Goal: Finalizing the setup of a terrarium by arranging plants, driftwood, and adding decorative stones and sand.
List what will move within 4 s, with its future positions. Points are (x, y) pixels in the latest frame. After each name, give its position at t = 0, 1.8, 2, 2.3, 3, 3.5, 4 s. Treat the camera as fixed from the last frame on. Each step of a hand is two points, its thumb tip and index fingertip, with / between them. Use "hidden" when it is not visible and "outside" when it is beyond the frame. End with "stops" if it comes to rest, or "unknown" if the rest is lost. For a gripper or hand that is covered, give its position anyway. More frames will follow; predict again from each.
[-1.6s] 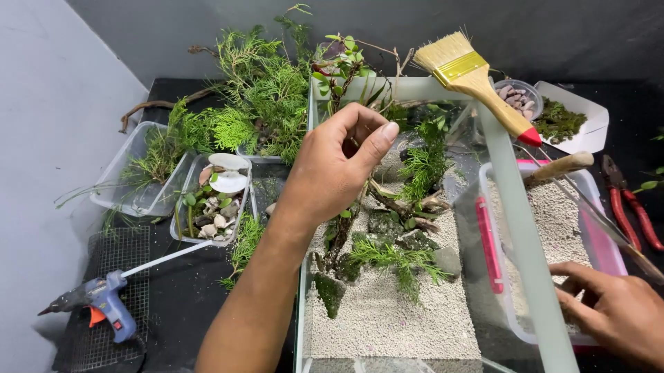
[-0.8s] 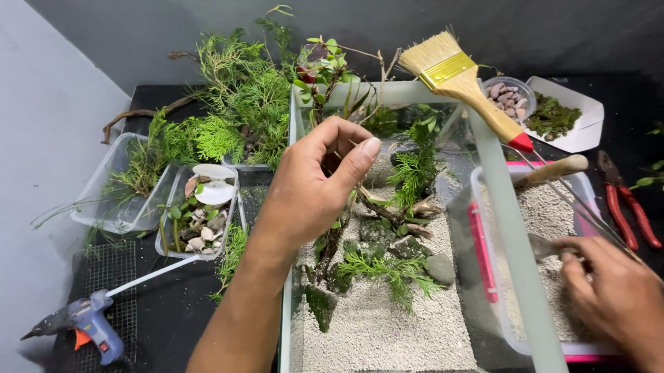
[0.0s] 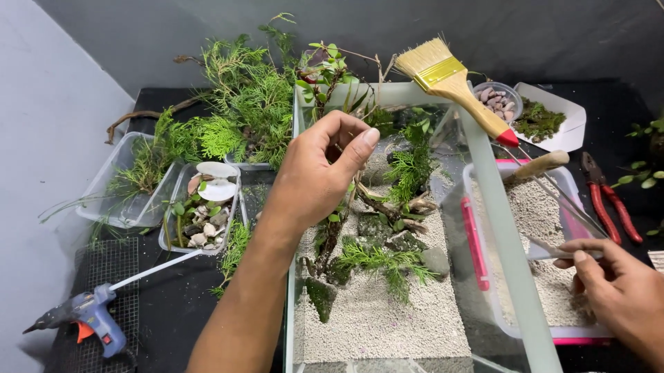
clear plastic spoon: (552, 252) hidden (583, 185) (487, 125) (416, 123) (418, 131) (568, 261)

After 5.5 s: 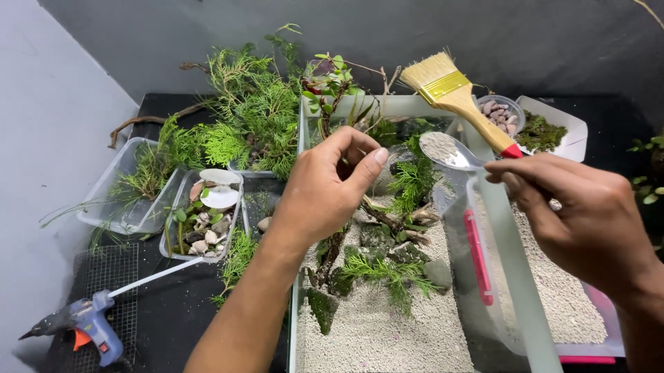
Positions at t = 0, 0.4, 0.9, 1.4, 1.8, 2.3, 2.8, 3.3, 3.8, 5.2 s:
clear plastic spoon: (465, 159) (422, 143) (441, 150) (546, 283) (553, 307) stops
long metal tweezers: (574, 221) (574, 221) (574, 221) (574, 221) (574, 221) (550, 210) (499, 189) (419, 168) (419, 173) (415, 183)
right hand: (506, 183)/(492, 167) (462, 164)/(435, 155) (485, 168)/(472, 160) (568, 300)/(557, 283) (589, 248)/(614, 217) unknown

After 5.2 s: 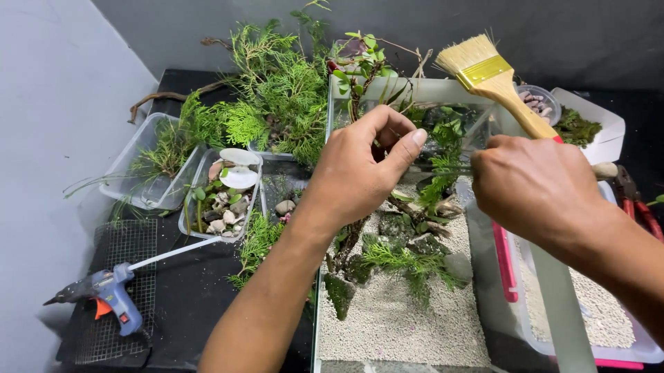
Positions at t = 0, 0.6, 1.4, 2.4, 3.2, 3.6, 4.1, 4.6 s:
long metal tweezers: (462, 168) (467, 167) (458, 159) (474, 171) (470, 153) stops
right hand: (501, 160)/(509, 194) (486, 157)/(505, 192) (485, 159)/(488, 186) (519, 173)/(522, 201) (513, 160)/(515, 180) (513, 166)/(514, 180) (510, 158)/(517, 182) (516, 164)/(517, 184)

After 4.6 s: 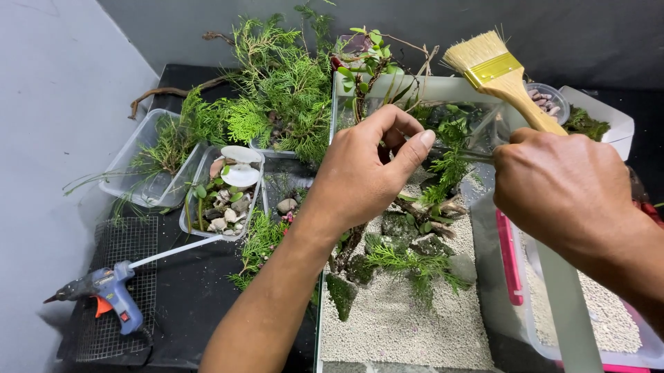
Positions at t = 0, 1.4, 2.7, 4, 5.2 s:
long metal tweezers: (481, 157) (501, 158) (481, 161) (480, 165) (475, 172)
right hand: (524, 166)/(525, 187) (545, 167)/(553, 191) (523, 186)/(521, 209) (519, 184)/(519, 196) (511, 164)/(517, 190)

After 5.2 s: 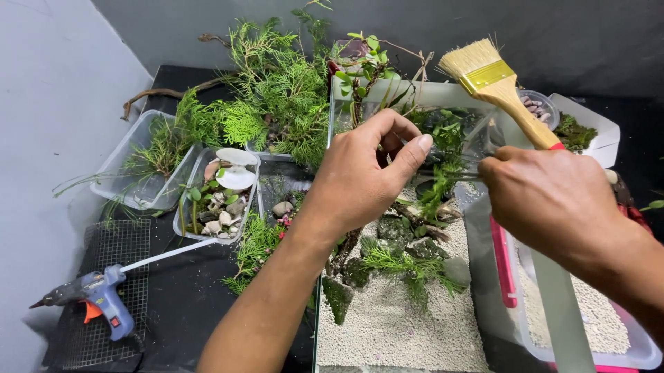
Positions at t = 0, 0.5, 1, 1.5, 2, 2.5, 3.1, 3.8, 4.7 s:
long metal tweezers: (469, 176) (478, 172) (516, 242) (398, 248) (378, 245) (373, 242) (370, 243) (368, 245) (440, 259)
left hand: (429, 142)/(419, 152) (429, 142)/(419, 153) (422, 133)/(415, 138) stops
right hand: (504, 168)/(510, 194) (516, 163)/(511, 182) (580, 275)/(568, 250) (434, 262)/(429, 260) (411, 249)/(419, 259) (403, 254)/(417, 270) (401, 260)/(415, 275) (395, 258)/(403, 269) (468, 265)/(472, 261)

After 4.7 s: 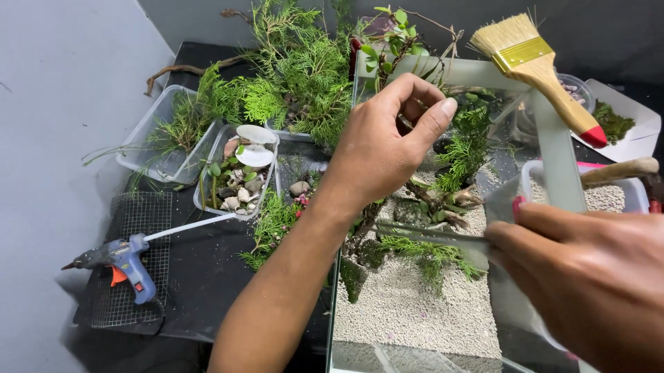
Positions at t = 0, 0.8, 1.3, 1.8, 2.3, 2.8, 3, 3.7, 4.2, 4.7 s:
long metal tweezers: (462, 239) (519, 204) (567, 127) (504, 187) (444, 202) (443, 204) (443, 202) (415, 211) (376, 205) (396, 210)
left hand: (451, 107)/(443, 115) (487, 237)/(501, 198) (482, 199)/(501, 170) (486, 145)/(479, 110) (476, 140)/(466, 128) (473, 141)/(462, 131) (472, 141)/(461, 131) (427, 77)/(425, 82) (416, 71)/(416, 83) (414, 69)/(416, 86)
right hand: (491, 246)/(496, 243) (549, 190)/(551, 187) (553, 200)/(600, 238) (480, 205)/(477, 194) (434, 214)/(427, 203) (435, 217)/(425, 206) (434, 216)/(427, 204) (398, 228)/(395, 217) (366, 215)/(390, 221) (381, 225)/(393, 233)

